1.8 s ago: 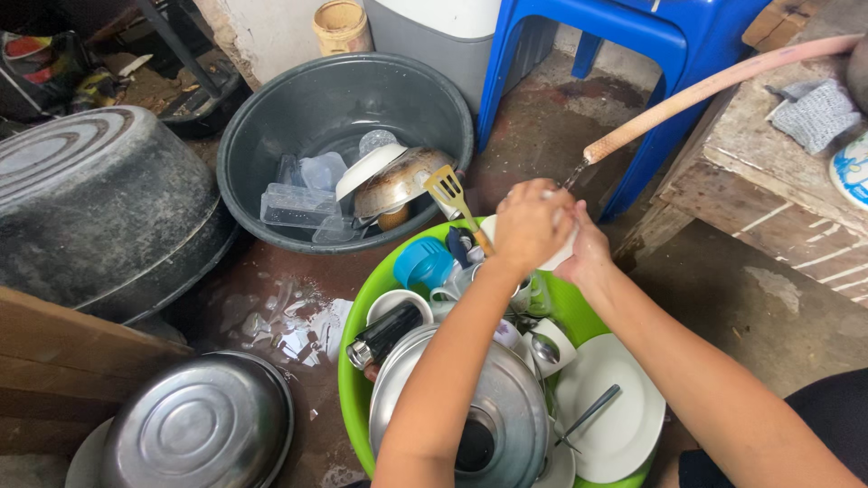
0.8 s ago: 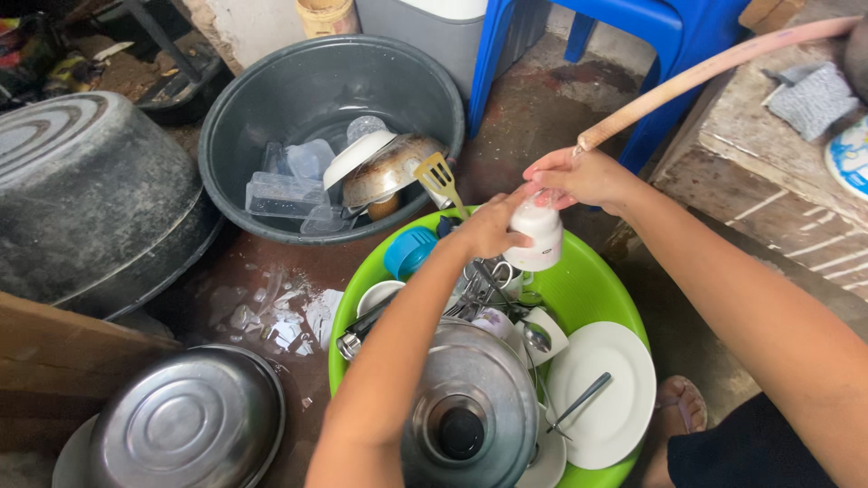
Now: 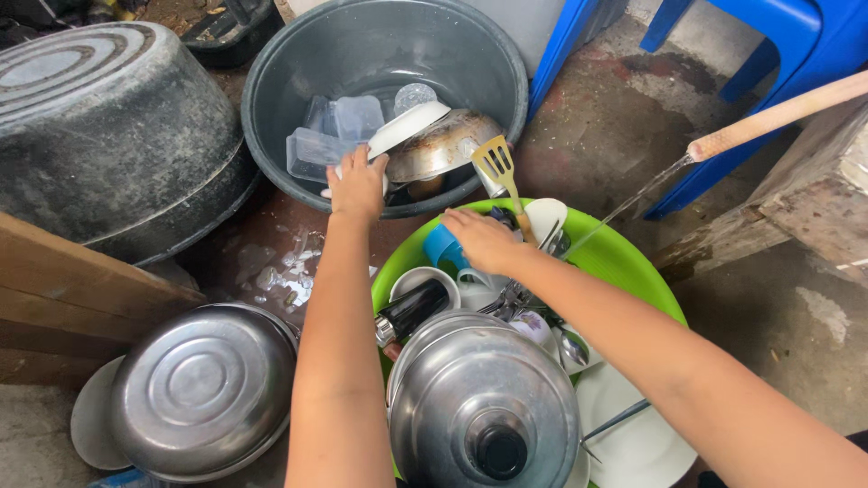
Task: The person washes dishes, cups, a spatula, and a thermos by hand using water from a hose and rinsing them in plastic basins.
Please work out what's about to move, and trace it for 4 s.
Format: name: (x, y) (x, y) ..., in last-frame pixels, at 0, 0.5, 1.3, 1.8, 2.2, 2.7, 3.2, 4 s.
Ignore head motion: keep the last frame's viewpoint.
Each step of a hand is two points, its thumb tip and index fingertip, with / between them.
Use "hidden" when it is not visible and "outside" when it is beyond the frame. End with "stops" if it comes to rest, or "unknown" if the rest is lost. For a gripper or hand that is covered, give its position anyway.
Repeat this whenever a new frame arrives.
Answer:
white mug with pink handle: (355, 187) (371, 176) stops
round blue plastic container: (445, 247) (582, 201) (640, 214) (641, 208) (644, 193) (618, 198) (626, 234) (637, 213)
left hand: (373, 188)/(385, 156) (526, 147)/(520, 153) (569, 175)/(588, 192) (564, 161)/(573, 178) (563, 158)/(573, 160) (558, 173)/(559, 165) (582, 165)/(593, 174) (555, 171)/(574, 177)
right hand: (468, 251)/(443, 219) (595, 185)/(600, 184) (586, 221)/(575, 200) (584, 252)/(595, 218) (591, 249)/(593, 233) (598, 245)/(611, 228) (592, 237)/(598, 242) (599, 185)/(598, 153)

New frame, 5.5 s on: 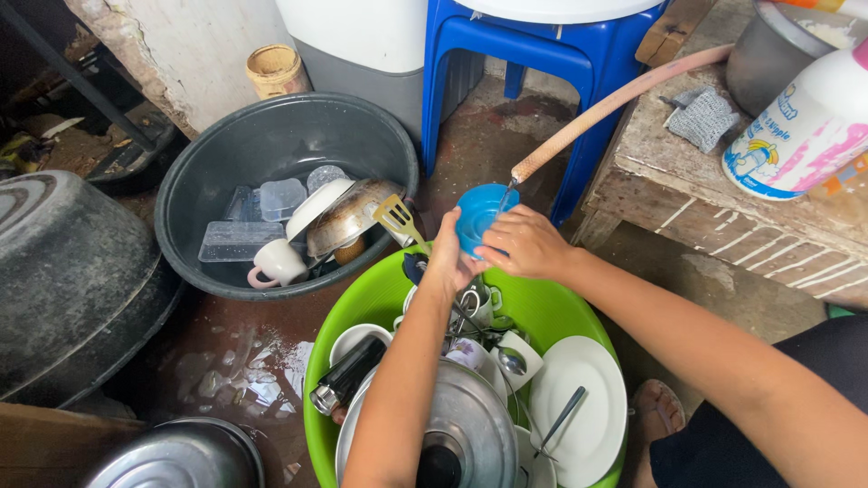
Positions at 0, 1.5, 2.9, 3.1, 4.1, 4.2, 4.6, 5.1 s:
round blue plastic container: (484, 217) (477, 224) (293, 228) (238, 247) stops
metal fork: hidden hidden hidden hidden (472, 250) (480, 241) (440, 243) (492, 265)
left hand: (458, 208)/(486, 216) (445, 209)/(462, 206) (314, 249)/(271, 215) (382, 254)/(369, 220) (484, 250)/(483, 248) (476, 234)/(483, 231) (418, 229)/(378, 217) (490, 243)/(498, 254)
right hand: (479, 256)/(497, 245) (472, 273)/(480, 235) (477, 238)/(467, 239) (473, 240)/(463, 242) (471, 227)/(467, 231) (474, 218)/(472, 218) (479, 245)/(483, 258) (476, 223)/(473, 213)

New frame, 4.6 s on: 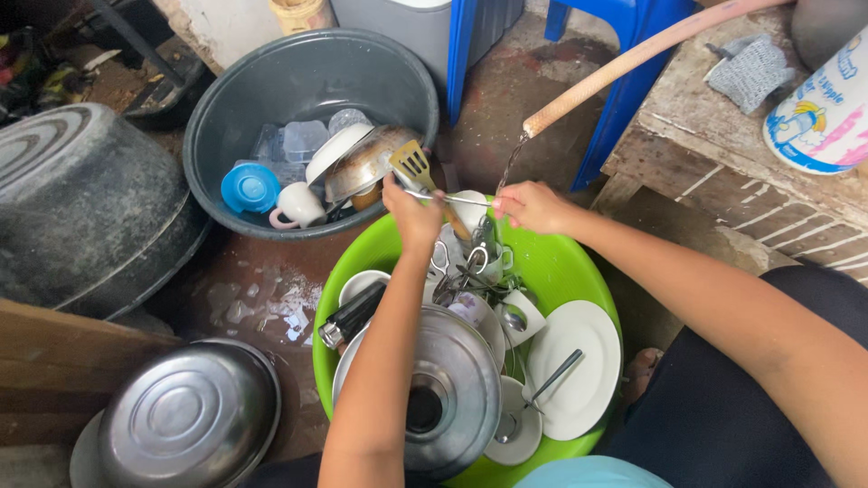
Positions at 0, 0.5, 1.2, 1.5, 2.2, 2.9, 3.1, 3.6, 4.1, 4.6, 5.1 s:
metal fork: (454, 199) (507, 226) (522, 197) (475, 167) (343, 216) hidden hidden hidden hidden hidden hidden
slotted spatula with wooden handle: (426, 183) (426, 183) (426, 183) (426, 183) (426, 183) (428, 189) (438, 172) (499, 165) (516, 239) (514, 252) (502, 245)
left hand: (432, 183)/(391, 168) (508, 202)/(515, 214) (506, 168)/(519, 168) (464, 150)/(479, 149) (355, 217)/(362, 215) (455, 201)/(444, 200) (459, 176)/(460, 173) (506, 169)/(506, 157) (522, 214)/(524, 222) (501, 196)/(506, 223) (497, 198)/(508, 207)
right hand: (496, 204)/(500, 217) (492, 180)/(490, 169) (518, 175)/(509, 178) (494, 218)/(491, 227) (488, 201)/(485, 217) (479, 219)/(472, 218) (491, 194)/(484, 196) (515, 148)/(501, 142) (477, 167)/(498, 171) (488, 167)/(500, 164) (494, 164)/(494, 148)

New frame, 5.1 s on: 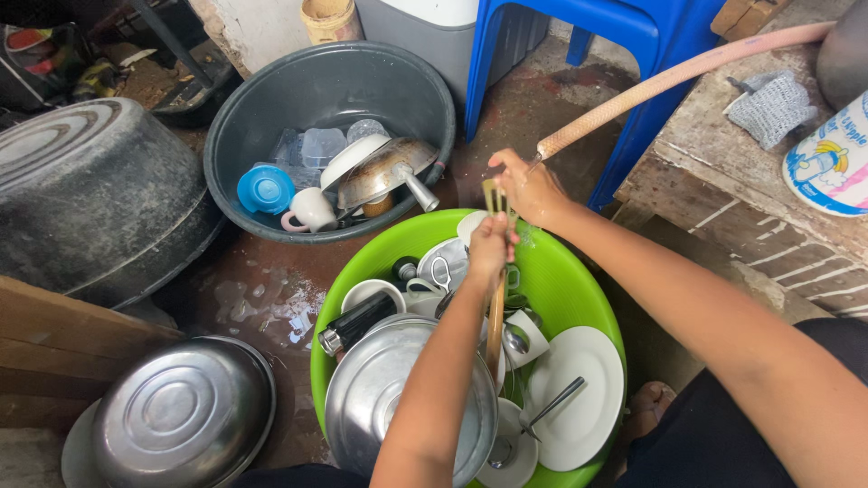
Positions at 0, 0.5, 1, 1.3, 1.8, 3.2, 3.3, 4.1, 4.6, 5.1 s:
slotted spatula with wooden handle: (499, 258) (515, 213) (465, 174) (419, 187) (422, 188) (359, 127) stops
white rice paddle: (471, 226) hidden hidden hidden hidden (495, 215) (495, 217) (510, 264) (504, 209) (488, 186)
left hand: (500, 213)/(510, 222) (499, 175)/(501, 164) (462, 159)/(475, 171) (492, 213)/(495, 217) (459, 209)/(449, 202) (489, 218)/(485, 218) (493, 221)/(485, 221) (502, 212)/(514, 246) (489, 195)/(495, 194) (475, 192)/(498, 198)
right hand: (498, 179)/(499, 163) (507, 190)/(502, 213) (512, 205)/(504, 240) (500, 213)/(498, 228) (484, 230)/(478, 242) (506, 202)/(508, 198) (507, 203)/(508, 198) (501, 176)/(488, 198) (518, 195)/(504, 201) (497, 231)/(489, 242)

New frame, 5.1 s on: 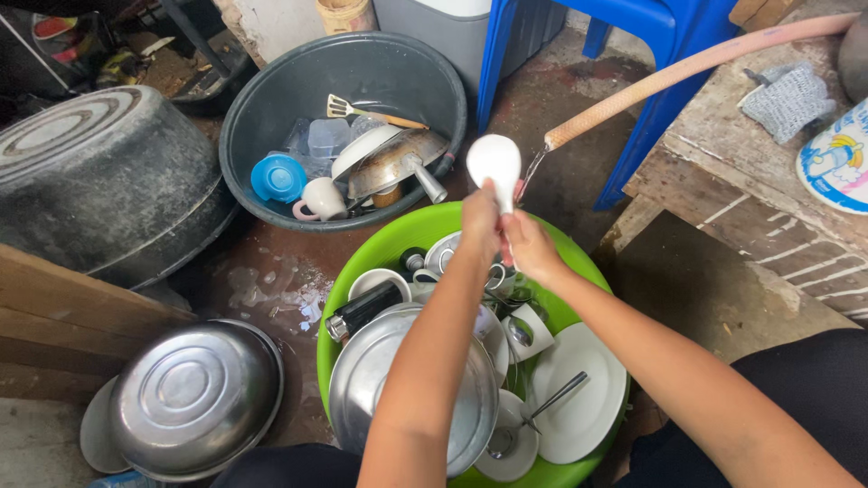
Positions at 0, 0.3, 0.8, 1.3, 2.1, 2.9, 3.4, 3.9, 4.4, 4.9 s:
white rice paddle: (498, 174) (486, 172) (488, 165) (491, 177) (336, 182) stops
metal scissor-style tongs: hidden hidden hidden hidden hidden (516, 226) (488, 190) (510, 222) (533, 251) (426, 152)
left hand: (486, 181)/(510, 188) (513, 202)/(526, 206) (494, 185)/(508, 202) (504, 208)/(513, 205) (444, 218)/(426, 194) (524, 222)/(517, 213) (500, 188)/(480, 192) (516, 211)/(515, 206) (531, 225)/(528, 206) (413, 141)/(393, 146)
right hand: (507, 220)/(498, 232) (521, 217)/(516, 236) (509, 230)/(503, 244) (521, 193)/(514, 199) (520, 246)/(502, 237) (515, 194)/(515, 190) (512, 219)/(518, 227) (521, 208)/(527, 198) (517, 200)/(519, 203) (520, 217)/(518, 215)

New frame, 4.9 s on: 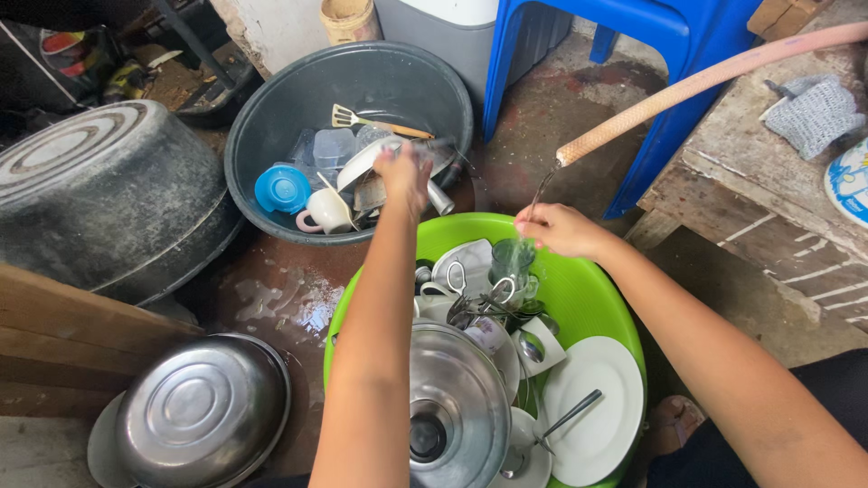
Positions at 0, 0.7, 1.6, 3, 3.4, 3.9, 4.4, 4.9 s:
gray-tinted drinking glass: (513, 259) (502, 246) (462, 243) (526, 243) (522, 208) (513, 199) (497, 227) (496, 220)
left hand: (410, 145)/(389, 150) (483, 252)/(475, 213) (493, 252)/(496, 226) (553, 234)/(501, 191) (536, 228)/(507, 183) (493, 213)/(489, 212) (485, 192)/(499, 196) (499, 193)/(473, 203)
right hand: (522, 227)/(519, 224) (529, 270)/(519, 264) (520, 233)/(506, 258) (505, 206)/(522, 207) (520, 241)/(526, 238) (524, 204)/(526, 199) (526, 254)/(523, 241) (481, 221)/(470, 221)

